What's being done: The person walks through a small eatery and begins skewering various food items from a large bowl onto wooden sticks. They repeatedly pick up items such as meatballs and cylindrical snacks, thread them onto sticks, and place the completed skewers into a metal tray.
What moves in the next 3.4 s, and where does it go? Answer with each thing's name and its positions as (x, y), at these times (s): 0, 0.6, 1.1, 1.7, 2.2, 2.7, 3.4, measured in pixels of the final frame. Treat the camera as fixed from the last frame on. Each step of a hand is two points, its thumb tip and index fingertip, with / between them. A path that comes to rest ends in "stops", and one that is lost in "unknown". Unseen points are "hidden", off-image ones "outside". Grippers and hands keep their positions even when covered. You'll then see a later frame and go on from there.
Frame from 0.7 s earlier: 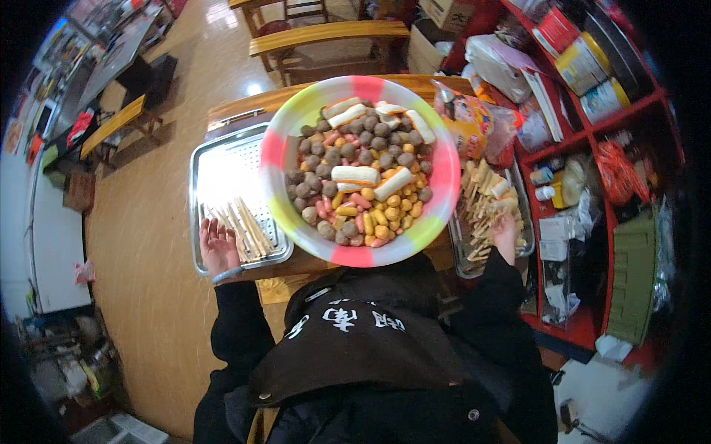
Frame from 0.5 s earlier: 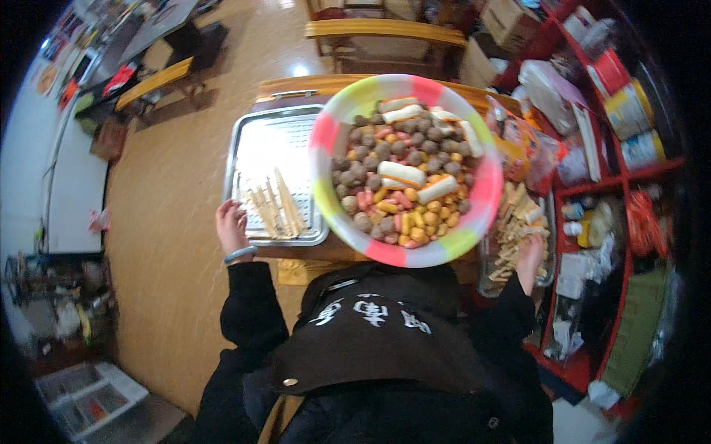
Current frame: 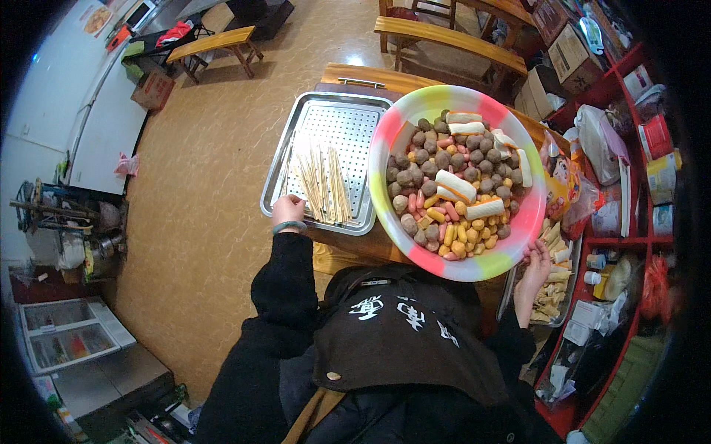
thin wooden skewer: hidden (317, 208) (418, 250) (431, 233) (424, 216) (432, 222) (445, 249)
left hand: (302, 202)/(298, 203) (315, 195)/(316, 195) (399, 257)/(400, 256) (315, 185)/(312, 187) (307, 187)/(300, 191) (305, 185)/(306, 181) (286, 207)/(286, 201)
right hand: (533, 251)/(536, 241) (508, 243)/(504, 237) (446, 250)/(443, 239) (445, 256)/(449, 253) (447, 247)/(449, 244) (441, 244)/(440, 242) (440, 248)/(439, 244)

